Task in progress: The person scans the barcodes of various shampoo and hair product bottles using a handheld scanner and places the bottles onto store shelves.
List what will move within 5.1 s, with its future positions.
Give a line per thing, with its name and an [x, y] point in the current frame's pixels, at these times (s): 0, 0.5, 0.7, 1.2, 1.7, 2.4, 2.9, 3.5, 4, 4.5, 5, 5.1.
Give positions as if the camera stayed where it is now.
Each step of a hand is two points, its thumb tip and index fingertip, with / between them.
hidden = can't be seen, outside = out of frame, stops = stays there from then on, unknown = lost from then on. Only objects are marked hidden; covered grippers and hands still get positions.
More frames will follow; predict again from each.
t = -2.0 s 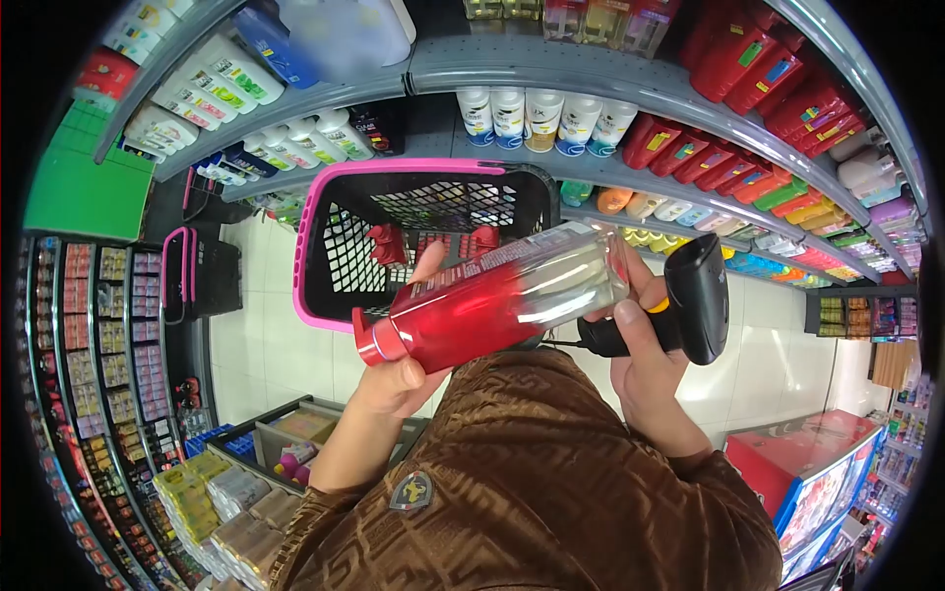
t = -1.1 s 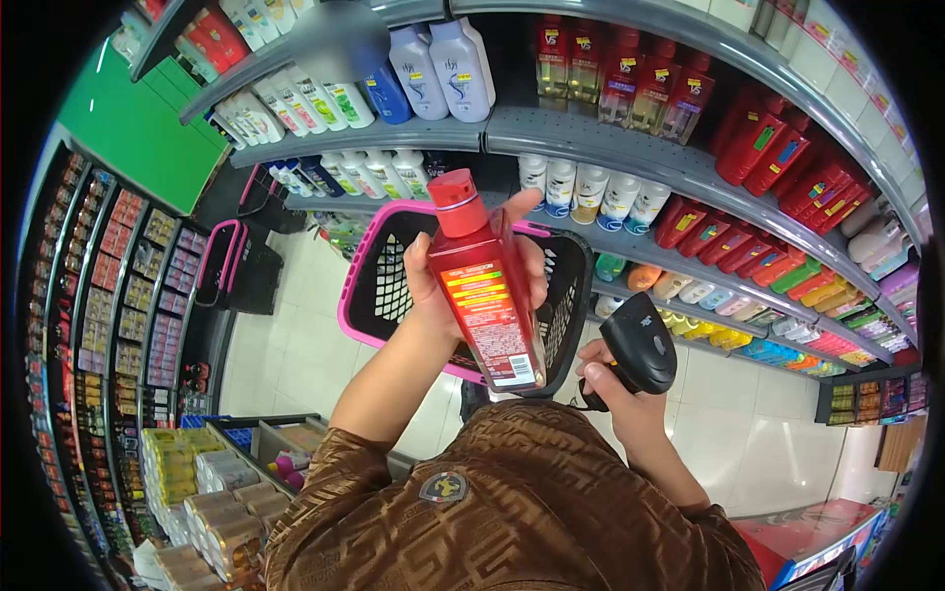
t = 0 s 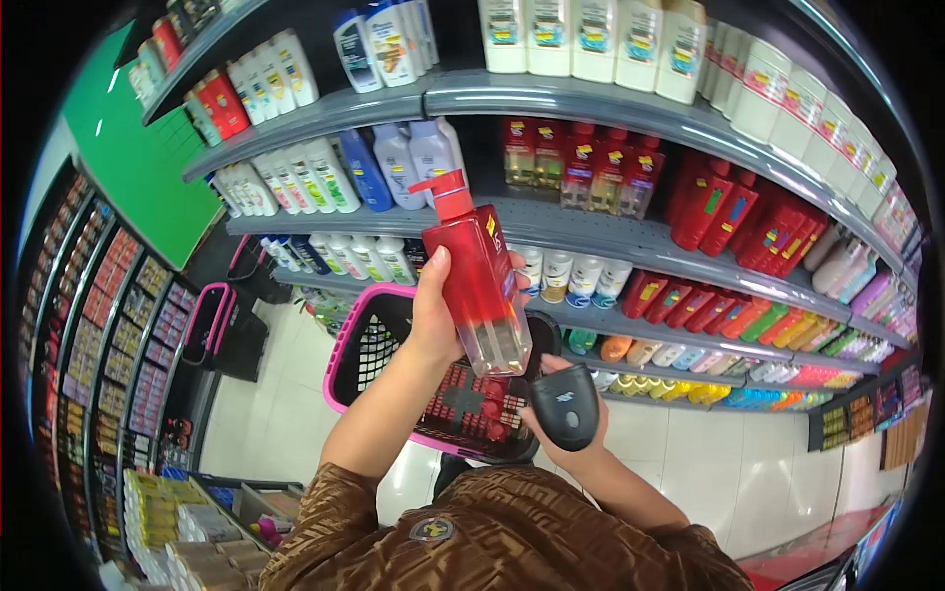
red and clear pump bottle with purple label: [478, 284] [424, 262] [409, 284] [437, 333] [476, 325] [453, 323] [461, 334] [392, 347] [369, 338] [390, 336] [404, 338] [417, 340]
black handheld barcode scanner: [563, 406] [578, 413] [566, 408] [515, 398] [538, 399] [552, 412] [566, 411] [497, 418] [412, 423] [427, 413] [506, 394] [513, 398]
left hand: [435, 243]/[500, 243] [359, 248]/[456, 211] [350, 241]/[446, 228] [395, 297]/[472, 305] [439, 300]/[486, 301] [426, 297]/[468, 298] [439, 302]/[473, 305] [364, 308]/[431, 307] [350, 300]/[393, 309] [367, 300]/[418, 314] [376, 306]/[442, 300] [384, 307]/[452, 302]
right hand: [518, 412]/[551, 362] [544, 424]/[565, 392] [529, 423]/[550, 393] [468, 423]/[488, 387] [479, 409]/[511, 380] [525, 450]/[527, 416] [544, 444]/[541, 413] [471, 448]/[479, 415] [401, 448]/[408, 419] [407, 437]/[417, 413] [468, 415]/[482, 394] [473, 423]/[488, 399]

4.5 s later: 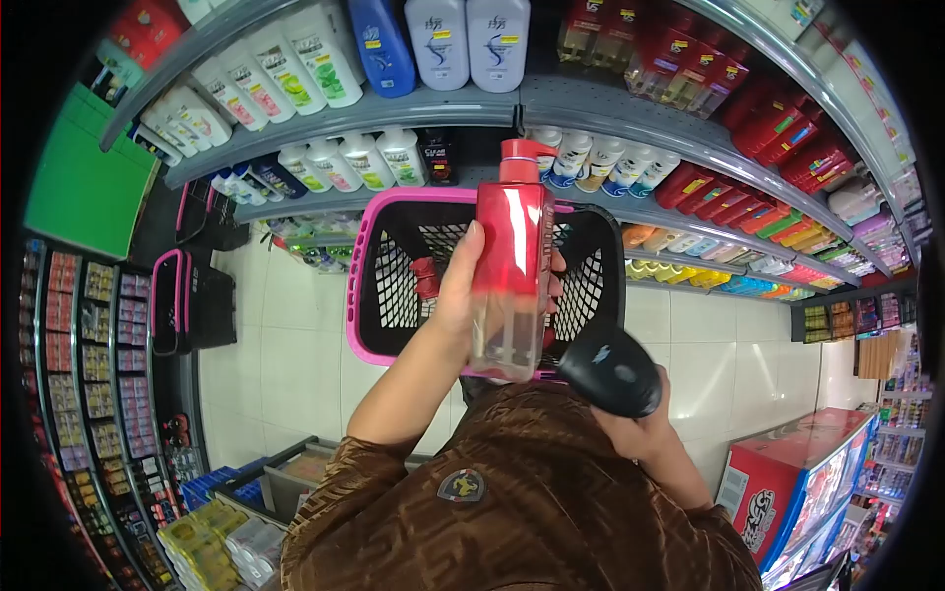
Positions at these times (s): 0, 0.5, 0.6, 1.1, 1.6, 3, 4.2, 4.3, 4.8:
red and clear pump bottle with purple label: [512, 269] [601, 271] [634, 273] [775, 311] [768, 306] [616, 46] stops
black handheld barcode scanner: [608, 369] [666, 322] [673, 326] [724, 347] [718, 319] [691, 337] [682, 319] [680, 319] [679, 326]
left hand: [470, 220]/[542, 231] [510, 231]/[601, 213] [529, 231]/[625, 218] [659, 281]/[700, 262] [727, 325]/[683, 243] [625, 77]/[600, 50] [627, 87]/[593, 72] stops
right hand: [587, 407]/[594, 372] [633, 356]/[639, 325] [643, 363]/[646, 331] [690, 411]/[701, 339] [726, 337]/[689, 322] [678, 344]/[676, 338] [671, 328]/[666, 324] [669, 329]/[663, 324] [667, 335]/[665, 333]

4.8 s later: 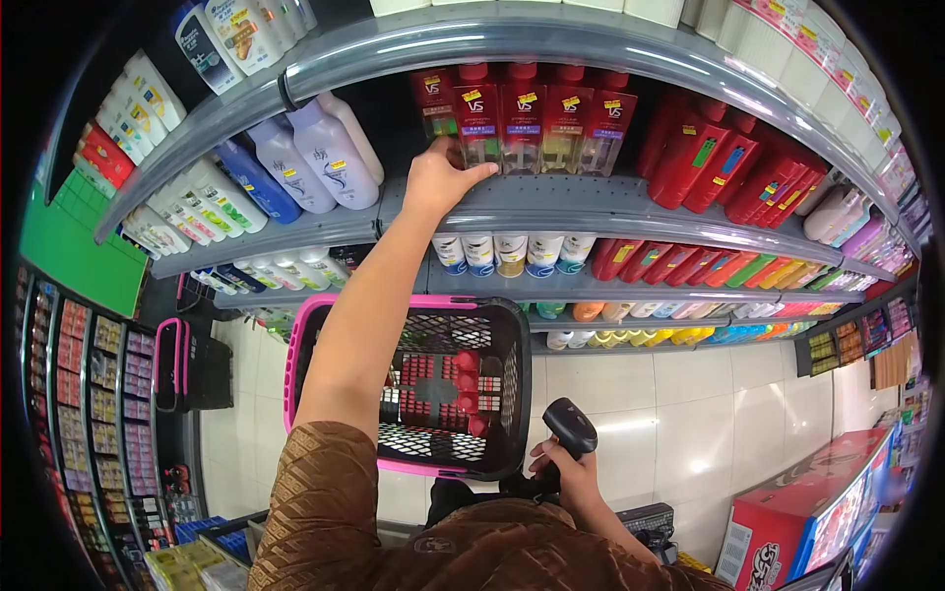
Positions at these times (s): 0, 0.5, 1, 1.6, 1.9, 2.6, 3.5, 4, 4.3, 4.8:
red and clear pump bottle with gold label: [477, 424] [477, 424] [477, 424] hidden hidden [330, 402] [262, 379] [252, 390] [244, 384] [263, 386]
black handheld barcode scanner: [567, 433] [543, 443] [512, 445] [486, 465] [478, 462] [451, 462] [349, 458] [315, 483] [313, 480] [326, 471]
left hand: [495, 172]/[459, 154] [423, 299]/[417, 291] [390, 416]/[391, 399] [470, 438]/[485, 425] [477, 431]/[480, 430] [304, 342]/[328, 355] [245, 409]/[299, 385] [249, 414]/[265, 380] [240, 408]/[258, 374] [250, 407]/[269, 361]
right hand: [548, 445]/[550, 440] [525, 454]/[525, 453] [494, 447]/[498, 443] [471, 462]/[479, 459] [463, 460]/[471, 456] [431, 460]/[438, 452] [326, 470]/[331, 436] [318, 504]/[315, 480] [317, 502]/[310, 475] [316, 485]/[319, 460]

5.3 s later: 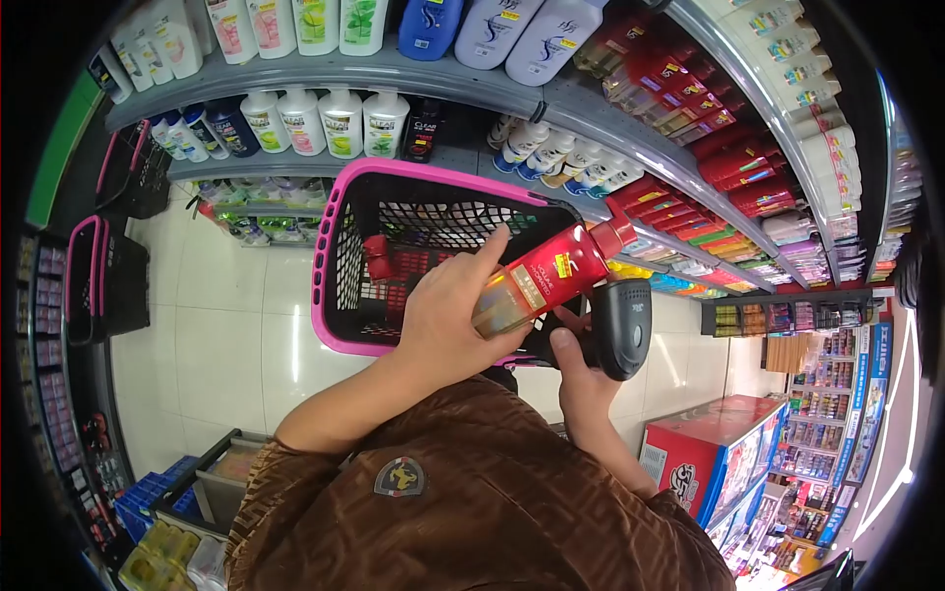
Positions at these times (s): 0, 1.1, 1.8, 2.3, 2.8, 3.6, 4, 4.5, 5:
red and clear pump bottle with gold label: [546, 276] [540, 311] [583, 309] [624, 295] [637, 95] [610, 54] [614, 57] [615, 57] [636, 63]
black handheld barcode scanner: [616, 329] [619, 327] [651, 324] [673, 316] [690, 344] [669, 353] [657, 349] [649, 341] [660, 351]
left hand: [520, 325]/[502, 227] [515, 368]/[516, 289] [558, 346]/[561, 288] [600, 353]/[592, 290] [639, 138]/[628, 94] [604, 83]/[595, 53] [609, 84]/[599, 49] [605, 81]/[596, 48] [624, 99]/[623, 47]
right hand: [552, 333]/[605, 285] [550, 331]/[594, 281] [594, 325]/[626, 281] [625, 313]/[656, 273] [667, 334]/[681, 314] [650, 343]/[658, 331] [636, 340]/[642, 326] [625, 337]/[634, 320] [637, 341]/[644, 327]

